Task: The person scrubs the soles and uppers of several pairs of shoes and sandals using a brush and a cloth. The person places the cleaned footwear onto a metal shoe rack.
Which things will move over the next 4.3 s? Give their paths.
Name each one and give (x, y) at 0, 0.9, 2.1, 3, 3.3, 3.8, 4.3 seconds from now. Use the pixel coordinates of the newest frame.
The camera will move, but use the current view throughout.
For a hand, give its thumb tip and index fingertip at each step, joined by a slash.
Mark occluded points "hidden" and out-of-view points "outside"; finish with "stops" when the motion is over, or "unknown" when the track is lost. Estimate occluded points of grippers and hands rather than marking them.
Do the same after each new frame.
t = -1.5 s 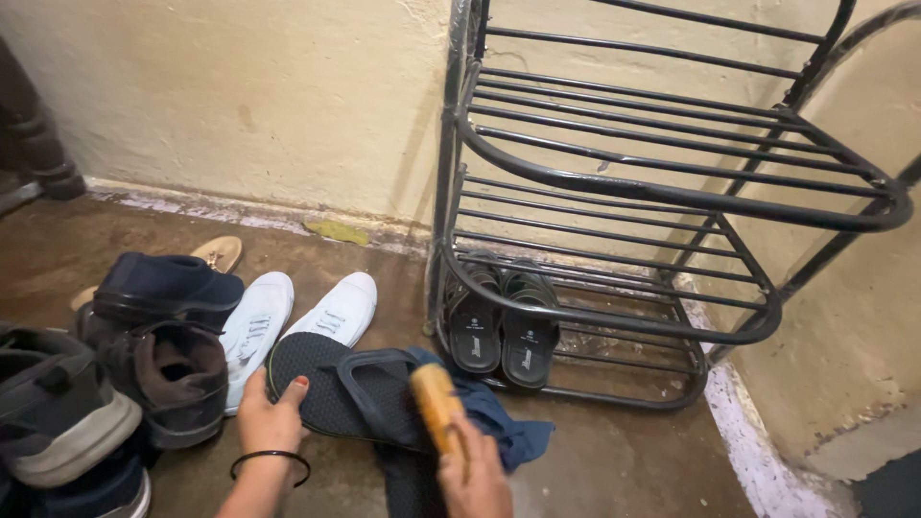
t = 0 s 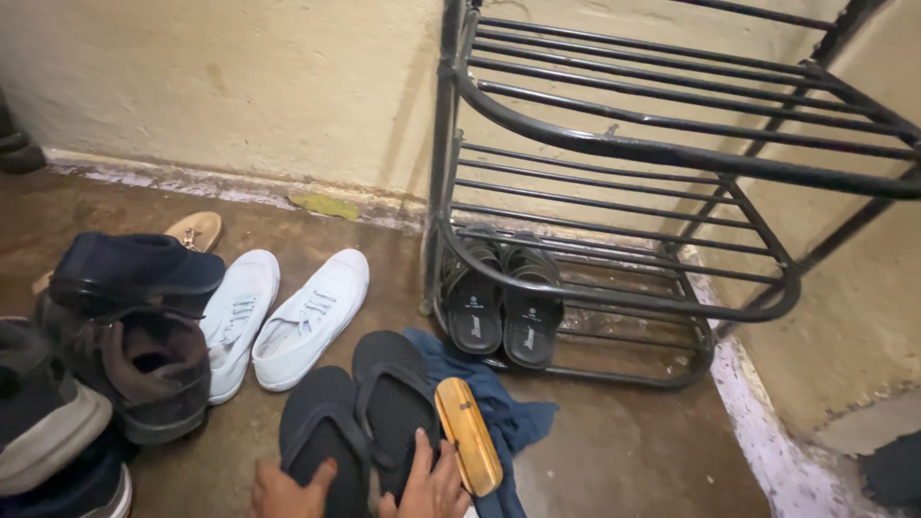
black flip-flop: (324, 439) (341, 399) (656, 369) (611, 364) (626, 355) (664, 320) (658, 316)
black flip-flop: (396, 407) (419, 377) (683, 370) (676, 361) (684, 356) (705, 323) (697, 318)
left hand: (332, 468)/(268, 458) (307, 398)/(305, 385) (604, 382)/(574, 337) (572, 423)/(534, 407) (589, 421)/(573, 404) (644, 394)/(605, 359) (632, 390)/(592, 350)
right hand: (388, 501)/(427, 427) (435, 414)/(441, 391) (697, 398)/(688, 384) (663, 425)/(669, 411) (674, 415)/(678, 397) (708, 375)/(722, 363) (689, 372)/(718, 362)

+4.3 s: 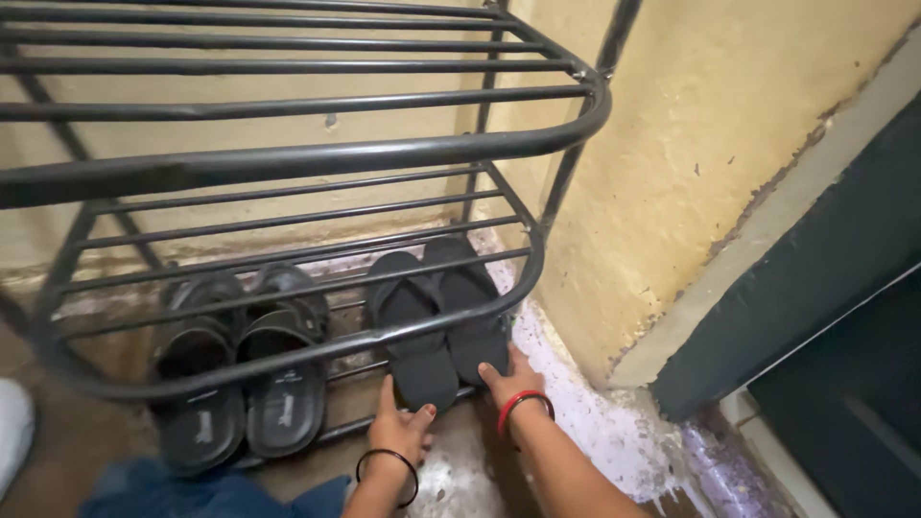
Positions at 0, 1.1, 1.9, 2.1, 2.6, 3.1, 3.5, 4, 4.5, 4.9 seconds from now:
black flip-flop: (412, 332) (347, 369) (347, 369) (347, 369) hidden hidden hidden hidden hidden hidden
black flip-flop: (468, 311) (412, 340) (412, 340) hidden hidden hidden hidden hidden hidden hidden
left hand: (431, 409)/(386, 377) outside outside outside outside outside outside outside unknown
right hand: (481, 366)/(510, 341) outside outside outside outside outside outside outside unknown

